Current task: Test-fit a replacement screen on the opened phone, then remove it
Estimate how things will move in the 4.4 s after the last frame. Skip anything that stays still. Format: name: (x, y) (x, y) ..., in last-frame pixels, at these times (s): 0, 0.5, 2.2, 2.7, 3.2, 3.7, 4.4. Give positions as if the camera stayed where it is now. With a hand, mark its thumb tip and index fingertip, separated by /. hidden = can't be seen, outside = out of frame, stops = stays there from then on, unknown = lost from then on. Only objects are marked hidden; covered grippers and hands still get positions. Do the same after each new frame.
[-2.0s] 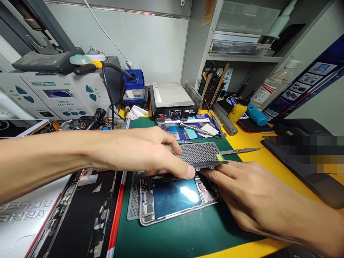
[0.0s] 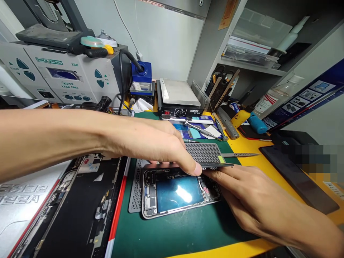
black replacement phone screen: (189, 166) (185, 167) (186, 165) (180, 160) (184, 160) (180, 169) (182, 165)
left hand: (206, 175)/(179, 168) (213, 170)/(185, 172) (147, 178)/(160, 152) unknown
right hand: (230, 188)/(214, 191) (227, 196)/(209, 195) (219, 166)/(209, 167) (212, 162)/(204, 160) (205, 204)/(184, 192) (199, 202)/(172, 181) (202, 202)/(183, 185)

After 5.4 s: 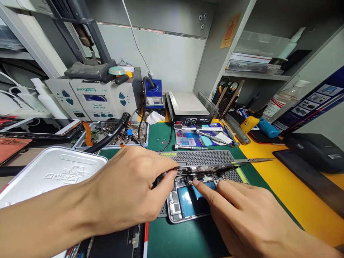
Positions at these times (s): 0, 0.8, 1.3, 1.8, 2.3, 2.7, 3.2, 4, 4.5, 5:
black replacement phone screen: (204, 171) (197, 168) (197, 167) (204, 169) (204, 168) (204, 170) (203, 171) (201, 163) (201, 157) (201, 155)
left hand: (173, 171)/(182, 170) (170, 166)/(167, 179) (171, 166)/(166, 179) (174, 168)/(176, 175) (172, 171)/(177, 179) (173, 171)/(179, 176) (172, 171)/(167, 186) (173, 163)/(170, 176) (176, 178)/(176, 181) (187, 177)/(189, 179)
right hand: (220, 207)/(195, 185) (207, 204)/(189, 183) (204, 186)/(193, 186) (203, 185)/(199, 189) (203, 182)/(199, 192) (216, 208)/(199, 196) (194, 211)/(190, 187) (220, 159)/(213, 155) (210, 151)/(206, 154) (210, 151)/(207, 153)

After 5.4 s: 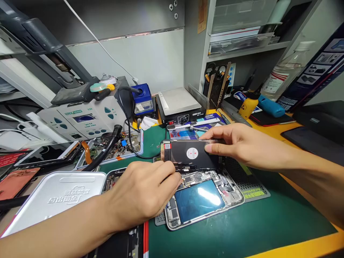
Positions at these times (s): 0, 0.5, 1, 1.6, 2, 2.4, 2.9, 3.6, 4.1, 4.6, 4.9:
black replacement phone screen: (192, 154) (193, 154) (191, 160) stops
left hand: (177, 179)/(178, 179) (176, 188)/(183, 180) (177, 190)/(179, 194) (180, 188)/(174, 198) (179, 190)/(173, 201) (174, 195)/(171, 204) (179, 192)/(173, 203) (181, 190)/(172, 200) (177, 192)/(171, 203) (179, 193)/(178, 196) (176, 195)/(187, 190)
right hand: (201, 148)/(199, 151) (201, 148)/(199, 152) (200, 151)/(197, 154) (202, 153)/(198, 156) stops

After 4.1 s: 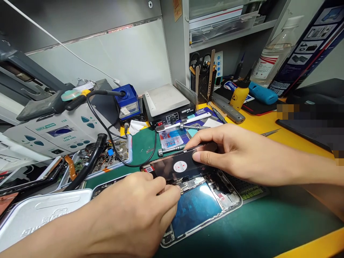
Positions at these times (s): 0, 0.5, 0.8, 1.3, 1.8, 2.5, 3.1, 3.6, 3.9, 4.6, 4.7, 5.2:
left hand: (167, 204)/(163, 216) (169, 205)/(170, 207) (167, 206)/(180, 198) (168, 211)/(177, 202) (172, 209)/(173, 211) (168, 201)/(180, 192) (177, 200)/(184, 193) (171, 199)/(181, 196) (167, 201)/(178, 196) (165, 204)/(184, 190) (164, 203)/(183, 190) (167, 199)/(182, 190)

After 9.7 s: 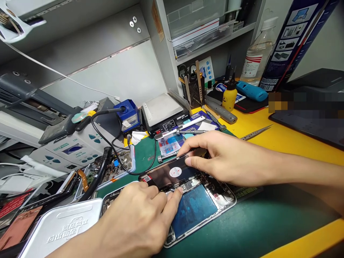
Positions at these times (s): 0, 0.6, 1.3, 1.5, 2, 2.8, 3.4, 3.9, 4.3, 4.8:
black replacement phone screen: (176, 172) (176, 173) (175, 174) (174, 174) (174, 176) (168, 177) (168, 182) (170, 180) (171, 177) (175, 176)
left hand: (164, 206)/(180, 193) (163, 203)/(180, 192) (146, 189)/(148, 167) (152, 185)/(157, 178) (152, 187)/(156, 191) (147, 189)/(158, 169) (144, 196)/(150, 189) (146, 192)/(152, 186) (147, 192)/(153, 182) (141, 199)/(162, 199)
right hand: (187, 162)/(181, 167) (186, 162)/(181, 166) (184, 164)/(180, 166) (181, 164)/(179, 165) (214, 210)/(191, 203) (213, 213)/(184, 198) (206, 213)/(187, 200) (206, 207)/(187, 198) (211, 211)/(185, 195) (195, 216)/(188, 201)

